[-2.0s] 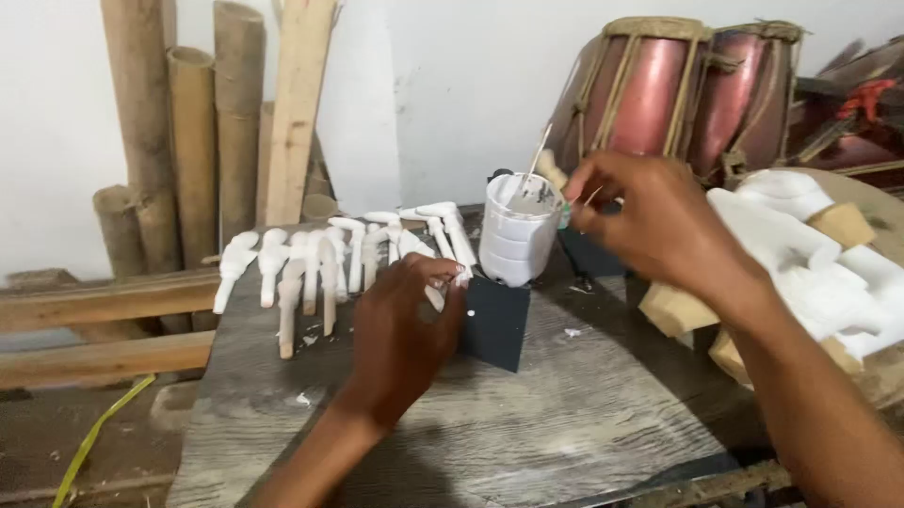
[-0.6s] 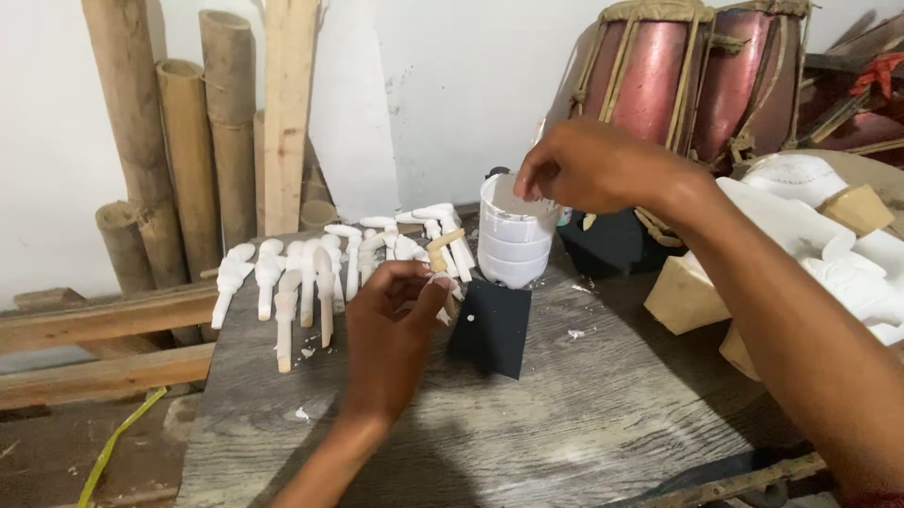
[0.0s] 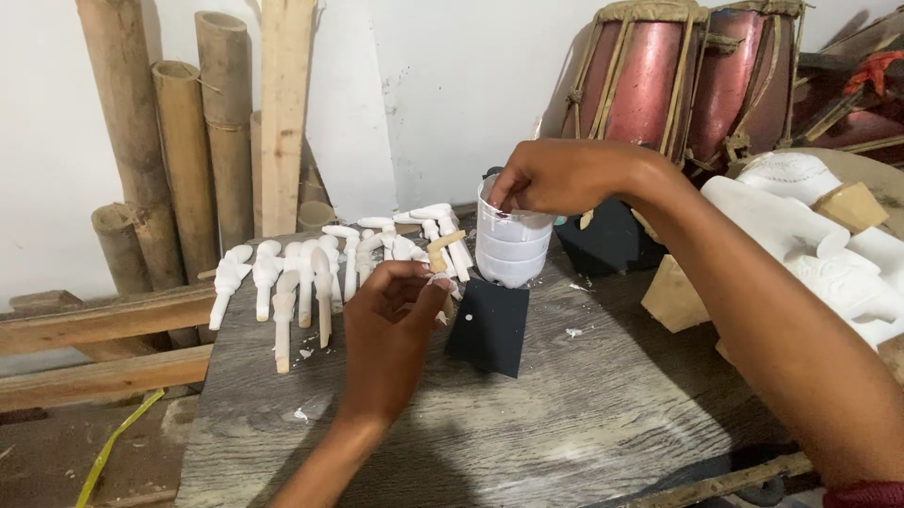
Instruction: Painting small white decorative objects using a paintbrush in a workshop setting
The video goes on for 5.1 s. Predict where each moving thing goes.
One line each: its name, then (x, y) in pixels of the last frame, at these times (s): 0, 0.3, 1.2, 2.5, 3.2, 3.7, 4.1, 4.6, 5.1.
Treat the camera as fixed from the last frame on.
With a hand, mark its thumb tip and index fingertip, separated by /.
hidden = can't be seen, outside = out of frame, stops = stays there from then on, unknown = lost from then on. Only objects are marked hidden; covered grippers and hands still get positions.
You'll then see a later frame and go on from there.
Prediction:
small carved wooden puppet limb: (439, 257) (438, 258) (446, 260) (453, 266) (490, 286) (489, 283) (476, 277) stops
thin blue paintbrush: hidden hidden (523, 179) (629, 125) (612, 234) (622, 224) (644, 213) stops
left hand: (444, 283)/(437, 280) (444, 283)/(436, 279) (448, 286)/(444, 285) (459, 289)/(454, 287) (476, 303)/(474, 292) (484, 303)/(478, 294) (477, 300)/(475, 291) (486, 307)/(451, 296) (485, 311)/(469, 299)
right hand: (512, 206)/(492, 233) (508, 210)/(491, 226) (520, 158)/(519, 162) (641, 104)/(651, 94) (656, 215)/(666, 205) (656, 203)/(662, 190) (687, 187)/(691, 179) stops

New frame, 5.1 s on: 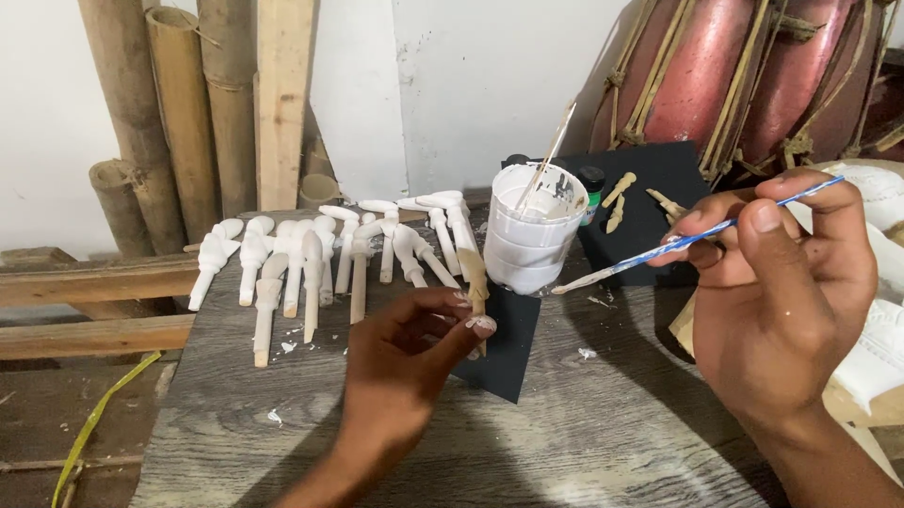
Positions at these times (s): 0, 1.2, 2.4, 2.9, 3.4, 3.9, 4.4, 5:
small carved wooden puppet limb: (476, 292) (459, 277) (465, 296) (465, 292) (481, 298) (498, 313) (502, 309) (491, 305)
thin blue paintbrush: (699, 236) (687, 234) (690, 239) (685, 241) (675, 248) (659, 266) (668, 289) (655, 341)
left hand: (485, 328)/(467, 312) (468, 319)/(441, 279) (463, 309)/(468, 315) (457, 305)/(475, 328) (490, 329)/(493, 305) (481, 331)/(500, 325) (469, 330)/(494, 311) (453, 325)/(482, 300)
right hand: (761, 211)/(768, 200) (742, 211)/(748, 198) (739, 218)/(748, 200) (733, 219)/(742, 204) (731, 225)/(743, 216) (709, 249)/(728, 244) (713, 281)/(745, 280) (693, 343)/(728, 344)

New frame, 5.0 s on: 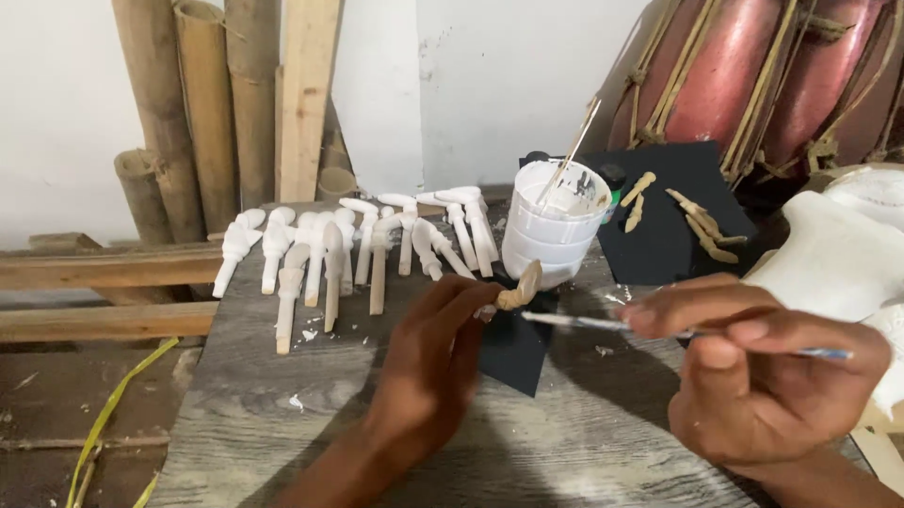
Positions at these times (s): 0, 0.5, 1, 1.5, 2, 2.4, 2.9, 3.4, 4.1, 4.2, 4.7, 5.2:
thin blue paintbrush: (684, 333) (686, 326) (686, 334) (686, 338) (676, 343) (674, 343) (675, 347) (683, 357) (676, 346) (670, 348) (687, 344) (695, 316)
right hand: (722, 335)/(758, 336) (722, 332)/(761, 332) (717, 343)/(765, 352) (699, 345)/(740, 351) (675, 349)/(689, 350) (682, 353)/(700, 355) (697, 367)/(702, 354) (716, 379)/(739, 373) (705, 358)/(716, 351) (697, 361)/(712, 359) (718, 350)/(760, 344) (735, 311)/(776, 316)

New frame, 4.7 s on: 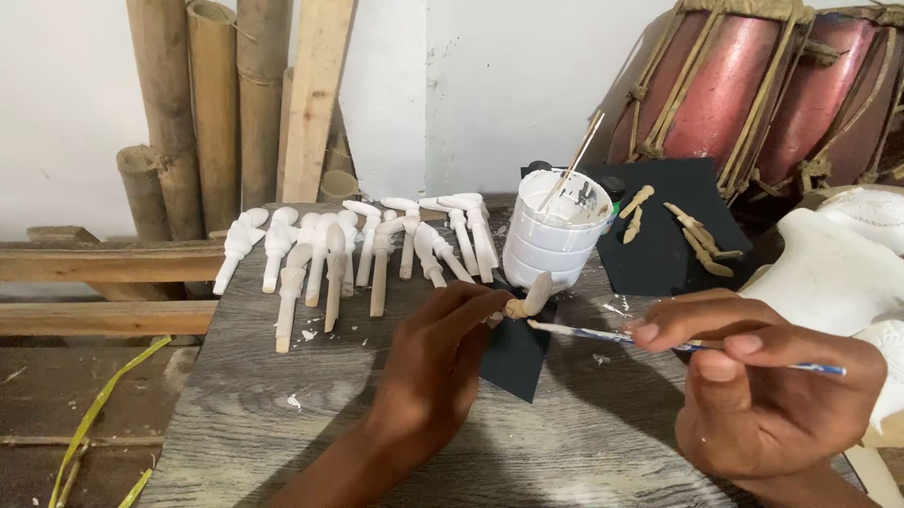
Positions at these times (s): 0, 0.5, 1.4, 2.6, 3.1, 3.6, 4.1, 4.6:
small carved wooden puppet limb: (523, 306) (525, 310) (534, 321) (529, 309) stops
thin blue paintbrush: (685, 346) (692, 319) (708, 302) (697, 315) (720, 299) (706, 288) (697, 313) (719, 307)
right hand: (715, 352)/(755, 347) (731, 316)/(770, 321) (741, 297)/(784, 309) (729, 307)/(769, 312) (763, 297)/(804, 308) (742, 277)/(775, 286) (736, 307)/(776, 312) (760, 307)/(803, 312)

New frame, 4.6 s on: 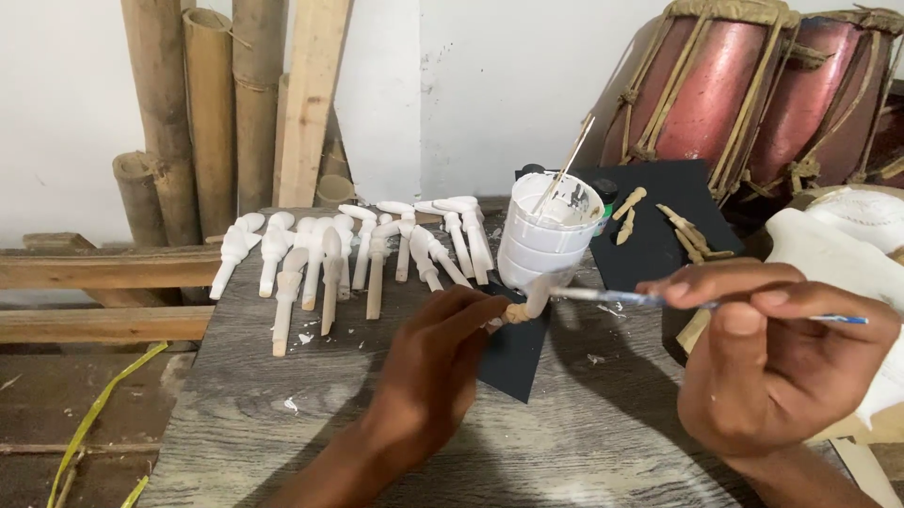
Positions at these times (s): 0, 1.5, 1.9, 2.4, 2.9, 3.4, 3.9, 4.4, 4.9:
thin blue paintbrush: (703, 305) (674, 308) (698, 284) (688, 283) (688, 287) (691, 301) (691, 313) (708, 300) (701, 312)
right hand: (742, 304)/(783, 309) (707, 296)/(737, 299) (732, 271)/(770, 282) (724, 276)/(754, 289) (723, 280)/(758, 288) (723, 289)/(762, 296) (725, 304)/(761, 306) (755, 296)/(792, 294) (744, 310)/(781, 308)

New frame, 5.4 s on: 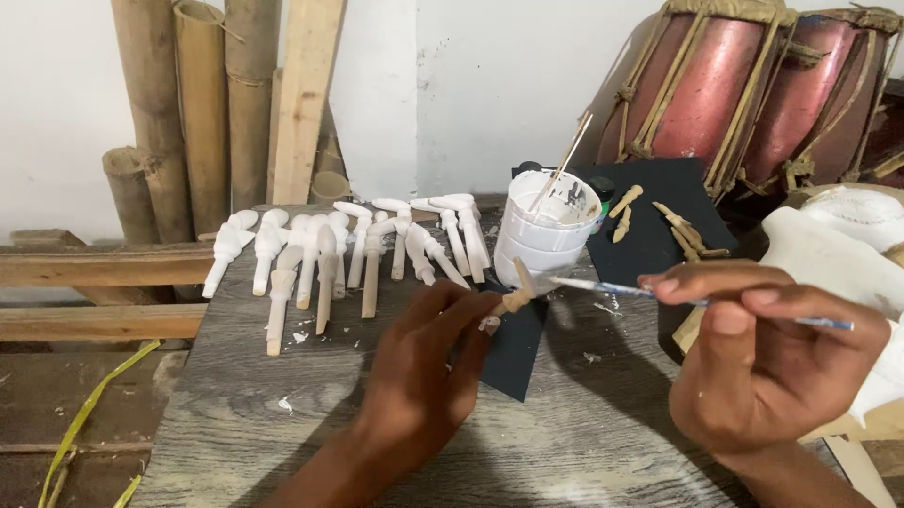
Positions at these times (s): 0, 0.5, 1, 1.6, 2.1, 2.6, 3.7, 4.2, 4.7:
small carved wooden puppet limb: (511, 301) (508, 313) (507, 306) (497, 298) (459, 305) (467, 312) (474, 320) (470, 325) (478, 328)
thin blue paintbrush: (696, 301) (660, 327) (656, 321) (696, 287) (543, 179) (589, 147) (567, 185) (645, 171) (700, 162)
left hand: (490, 325)/(499, 302) (485, 331)/(498, 315) (491, 325)/(496, 308) (470, 313)/(480, 295) (445, 313)/(447, 290) (450, 318)/(458, 305) (460, 311)/(462, 296) (459, 310)/(465, 297) (462, 315)/(470, 295)
right hand: (736, 302)/(776, 307) (686, 329)/(714, 330) (677, 322)/(709, 328) (739, 290)/(779, 297) (544, 184)/(537, 179) (591, 127)/(601, 119) (564, 215)/(575, 203) (649, 159)/(667, 143) (713, 143)/(738, 129)

